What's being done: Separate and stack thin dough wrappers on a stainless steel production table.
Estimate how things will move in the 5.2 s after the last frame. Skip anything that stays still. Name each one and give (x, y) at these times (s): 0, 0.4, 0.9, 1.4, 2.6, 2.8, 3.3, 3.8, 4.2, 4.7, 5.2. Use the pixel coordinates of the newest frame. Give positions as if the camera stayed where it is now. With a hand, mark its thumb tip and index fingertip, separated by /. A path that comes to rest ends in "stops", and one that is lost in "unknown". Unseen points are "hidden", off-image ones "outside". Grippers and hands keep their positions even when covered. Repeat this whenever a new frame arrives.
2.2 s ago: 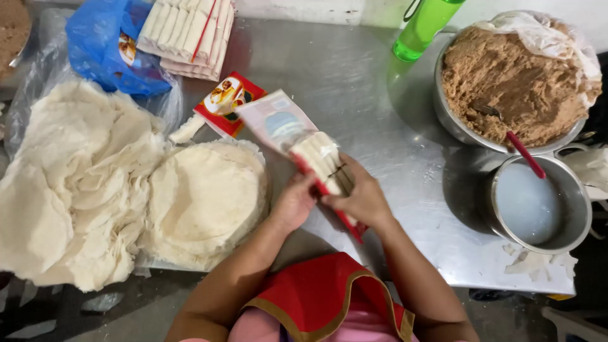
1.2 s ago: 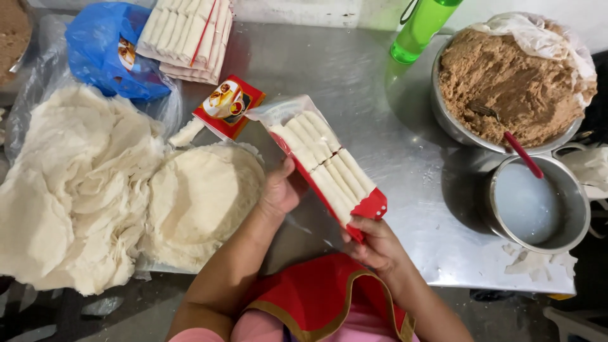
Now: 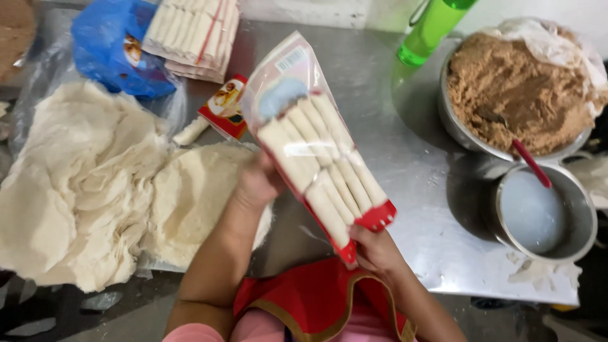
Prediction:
clear bag of spring rolls: (312, 143) (324, 153) (320, 147) (328, 146) (322, 189) (320, 184) (310, 165) (205, 50) outside (190, 2) (183, 28)
red plastic board: (342, 195) (351, 195) (352, 194) (348, 180) (305, 177) (336, 165) (419, 107) (382, 146) (371, 135) (292, 57) (292, 57)
left hand: (273, 152)/(293, 135) (281, 92)/(269, 99) (281, 99)/(278, 79) (314, 168)/(326, 151) (325, 214)/(308, 146) (316, 197)/(314, 157) (310, 182)/(317, 138) (185, 49)/(173, 41) (171, 27)/(155, 32) (170, 27)/(160, 21) (135, 43)/(136, 41)
right hand: (347, 221)/(341, 232) (356, 228)/(354, 242) (358, 229)/(353, 201) (350, 214)/(346, 236) (357, 166)/(363, 173) (436, 129)/(414, 129) (503, 131)/(524, 132) (421, 177)/(423, 171) (410, 177)/(412, 170) (343, 99)/(358, 89) (494, 289)/(493, 288)

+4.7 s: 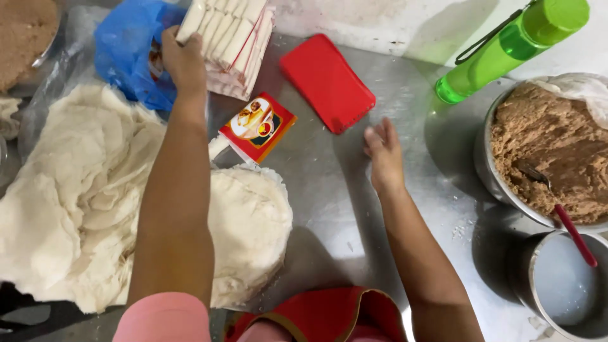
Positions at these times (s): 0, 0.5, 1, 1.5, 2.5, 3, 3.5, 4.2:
clear bag of spring rolls: (224, 24) (211, 42) stops
dark cleaning cloth: hidden hidden outside outside (414, 247) (386, 228) (371, 251) (379, 257)
left hand: (194, 34)/(184, 27) (155, 47)/(157, 43) (270, 126)/(241, 100) (251, 131)/(221, 111) (255, 139)/(221, 116) (260, 135)/(228, 112) (285, 149)/(260, 116) (275, 146)/(251, 116)
right hand: (371, 131)/(386, 119) outside/(502, 340) (519, 339)/(520, 326) outside (439, 216)/(448, 198) (396, 191)/(404, 174) (361, 217)/(358, 200) (355, 259)/(362, 224)

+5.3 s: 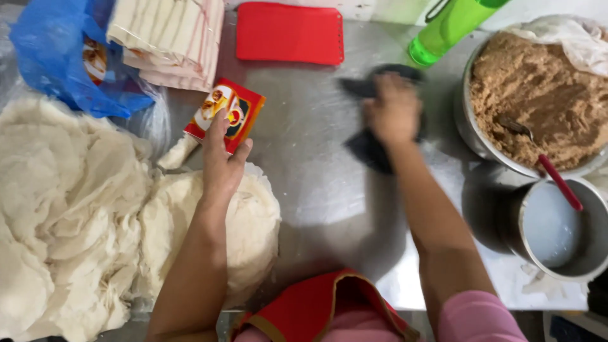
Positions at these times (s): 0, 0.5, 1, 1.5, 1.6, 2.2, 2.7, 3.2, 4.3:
dark cleaning cloth: (382, 119) (351, 209) (311, 151) (317, 175) (304, 134) (395, 236) (403, 229) (407, 229) (361, 137)
left hand: (252, 141)/(223, 110) (243, 139)/(221, 113) (239, 134)/(218, 113) (243, 135)/(220, 112) (241, 134)/(219, 113) (261, 137)/(249, 118) (289, 139)/(284, 137) (277, 104)/(276, 106) (285, 168)/(283, 152)
right hand: (367, 101)/(378, 79) (331, 209)/(326, 179) (272, 152)/(272, 125) (286, 157)/(286, 137) (272, 113)/(276, 98) (383, 218)/(386, 199) (390, 204)/(401, 183) (390, 205)/(402, 184) (337, 114)/(343, 96)

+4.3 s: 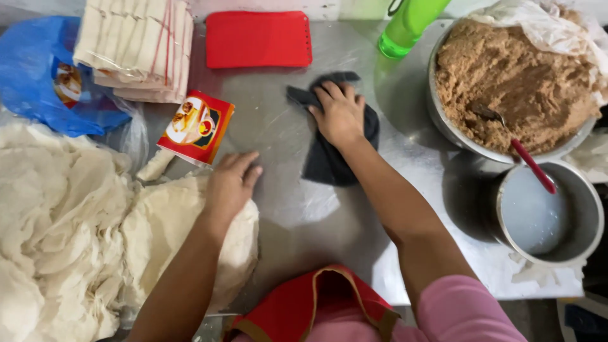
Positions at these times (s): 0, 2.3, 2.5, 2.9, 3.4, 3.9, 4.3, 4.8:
small bunch of round dough wrappers: hidden (202, 243) (182, 234) (273, 202) (309, 204) (302, 238) (313, 253) (286, 210)
left hand: (260, 168)/(256, 152) (212, 281)/(209, 248) (164, 253)/(169, 263) (277, 244)/(251, 215) (235, 288)/(230, 259) (307, 300)/(293, 220) (315, 304)/(323, 269) (249, 217)/(261, 237)

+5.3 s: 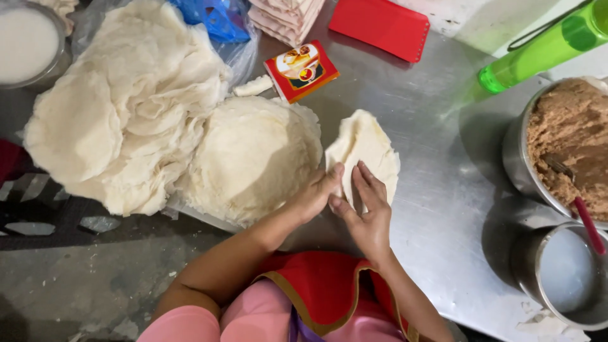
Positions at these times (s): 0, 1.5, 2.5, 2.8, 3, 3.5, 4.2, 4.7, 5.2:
small bunch of round dough wrappers: (363, 160) (388, 167) (395, 184) (390, 180) (394, 179) (322, 159) (301, 117) stops
thin round dough wrapper: hidden hidden hidden hidden hidden hidden hidden (416, 183) (372, 165)
left hand: (338, 165)/(342, 193) (369, 195)/(371, 180) (365, 178)/(368, 155) (383, 167)/(383, 156) (331, 144)/(331, 132) (318, 135)/(310, 140) (355, 174)/(358, 157) (304, 137)/(304, 141) (361, 177)/(372, 165)
right hand: (331, 200)/(356, 170) (369, 194)/(371, 177) (404, 181)/(398, 183) (385, 186)/(386, 182) (429, 187)/(429, 187) (426, 177)/(437, 159) (371, 195)/(381, 167) (438, 178)/(434, 175) (370, 177)/(375, 166)

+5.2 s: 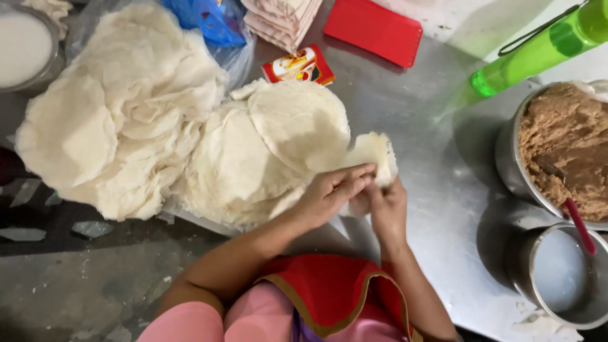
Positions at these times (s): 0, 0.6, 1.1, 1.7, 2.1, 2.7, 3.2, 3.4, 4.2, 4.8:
small bunch of round dough wrappers: (298, 125) (329, 118) (371, 150) (363, 154) (364, 177) (366, 186) (454, 191) (474, 198) (382, 189) (387, 191)
thin round dough wrapper: (372, 166) (389, 150) (397, 149) (407, 149) stops
thin round dough wrapper: hidden hidden hidden hidden hidden (343, 175) (289, 162) (274, 156) stops
left hand: (360, 179)/(370, 167) (301, 123)/(306, 115) (333, 169)/(334, 163) (334, 156)/(336, 160) (352, 182)/(353, 180) (336, 171)/(339, 164) (264, 141)/(261, 135) (304, 163)/(287, 117) (357, 181)/(359, 155) (379, 170)/(375, 157)
right hand: (367, 179)/(373, 168) (360, 183)/(396, 146) (392, 156)/(413, 145) (347, 189)/(352, 176) (364, 181)/(355, 180) (398, 183)/(391, 186) (504, 208)/(496, 187) (471, 201)/(466, 198) (382, 188)/(385, 180) (402, 181)/(398, 181)

